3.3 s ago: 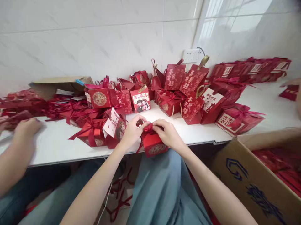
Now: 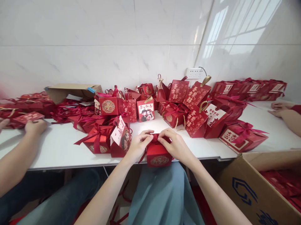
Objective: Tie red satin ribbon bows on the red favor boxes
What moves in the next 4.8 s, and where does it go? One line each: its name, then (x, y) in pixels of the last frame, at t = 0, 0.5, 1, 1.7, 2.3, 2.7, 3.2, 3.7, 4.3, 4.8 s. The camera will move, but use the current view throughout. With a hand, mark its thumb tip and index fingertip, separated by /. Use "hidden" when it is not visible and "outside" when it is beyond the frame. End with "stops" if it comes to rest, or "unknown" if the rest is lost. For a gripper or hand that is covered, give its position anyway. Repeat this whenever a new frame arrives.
left hand: (153, 135)/(156, 141) (151, 136)/(153, 141) (149, 139)/(150, 142) (150, 141)/(148, 142) (150, 137)/(150, 140) (148, 138)/(148, 138) (150, 138)/(145, 144) (149, 138)/(145, 143) (148, 141)/(152, 139) (148, 142)/(156, 136)
right hand: (159, 138)/(158, 140) (161, 138)/(160, 142) (162, 139)/(164, 143) (163, 140)/(168, 149) (158, 139)/(162, 145) (161, 140)/(164, 144) (167, 136)/(169, 136) (167, 139)/(169, 141) (161, 126)/(161, 125) (165, 126)/(166, 127)

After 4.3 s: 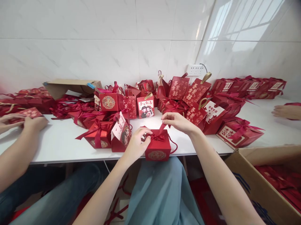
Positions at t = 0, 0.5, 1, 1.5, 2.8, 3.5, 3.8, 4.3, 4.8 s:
red favor box with gold emblem, satin bow and cord handle: (158, 146) (158, 146) (158, 145) (158, 145) (160, 145) (153, 135) (153, 135) (157, 139) (158, 140)
left hand: (149, 136)/(153, 135) (148, 137)/(157, 131) (146, 134)/(147, 129) (150, 133)/(145, 141) (149, 135)/(144, 140) (149, 137)/(140, 127) (139, 129)/(138, 126) (151, 136)/(150, 126) (157, 131)/(155, 127)
right hand: (162, 122)/(162, 121) (165, 123)/(167, 123) (158, 135)/(163, 141) (162, 133)/(163, 137) (170, 126)/(172, 129) (175, 129)/(169, 127) (174, 133)/(170, 137) (157, 147)/(161, 153) (159, 157)/(163, 163)

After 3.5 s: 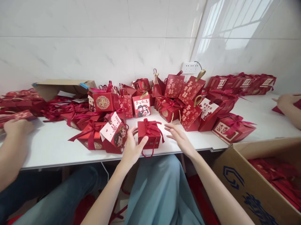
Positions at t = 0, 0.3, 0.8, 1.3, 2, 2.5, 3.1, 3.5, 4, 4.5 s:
red favor box with gold emblem, satin bow and cord handle: (149, 134) (149, 134) (153, 138) (154, 139) (155, 141) (154, 141) (155, 141) (155, 142) (156, 142) (165, 146)
left hand: (145, 136)/(136, 127) (135, 129)/(134, 125) (147, 135)/(146, 125) (153, 130)/(151, 126) (157, 132)/(153, 128) (145, 125)/(142, 131) (148, 129)/(144, 136) (148, 129)/(143, 135) (148, 131)/(145, 134) (157, 150)/(156, 153)
right hand: (170, 128)/(165, 126) (169, 131)/(166, 135) (153, 146)/(157, 152) (156, 156)/(160, 162) (164, 147)/(170, 157) (177, 123)/(178, 139) (163, 128)/(167, 135) (163, 127)/(168, 135) (161, 151)/(163, 122) (172, 156)/(181, 130)

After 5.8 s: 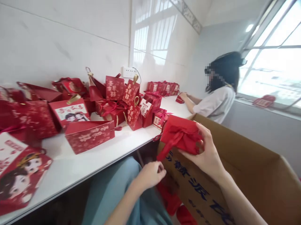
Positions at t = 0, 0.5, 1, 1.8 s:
red favor box with gold emblem, satin bow and cord handle: (181, 136) (195, 136) (209, 138) (212, 149)
left hand: (161, 172)/(161, 173) (152, 189)/(152, 183) (149, 189)/(149, 185) (153, 186)/(153, 183)
right hand: (181, 149)/(195, 124) (208, 135)/(201, 134) (210, 146)/(214, 135) (217, 150)/(210, 154)

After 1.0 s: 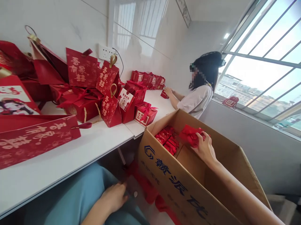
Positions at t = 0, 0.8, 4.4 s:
red favor box with gold emblem, satin bow and cord handle: (190, 136) (191, 146) hidden
red triangular box with gold characters and flowers: (35, 139) hidden (82, 80)
left hand: (126, 195)/(127, 189) (131, 190)/(132, 186) outside
right hand: (191, 143)/(195, 132) (196, 146)/(189, 150) (82, 77)/(105, 73)

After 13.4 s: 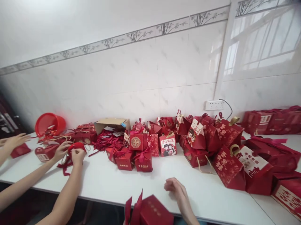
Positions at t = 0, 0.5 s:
red hexagonal favor box with satin bow: (151, 212) (176, 172)
left hand: (83, 142)/(80, 134) (176, 182)/(164, 160)
right hand: (173, 178)/(166, 182) (219, 189)/(215, 197)

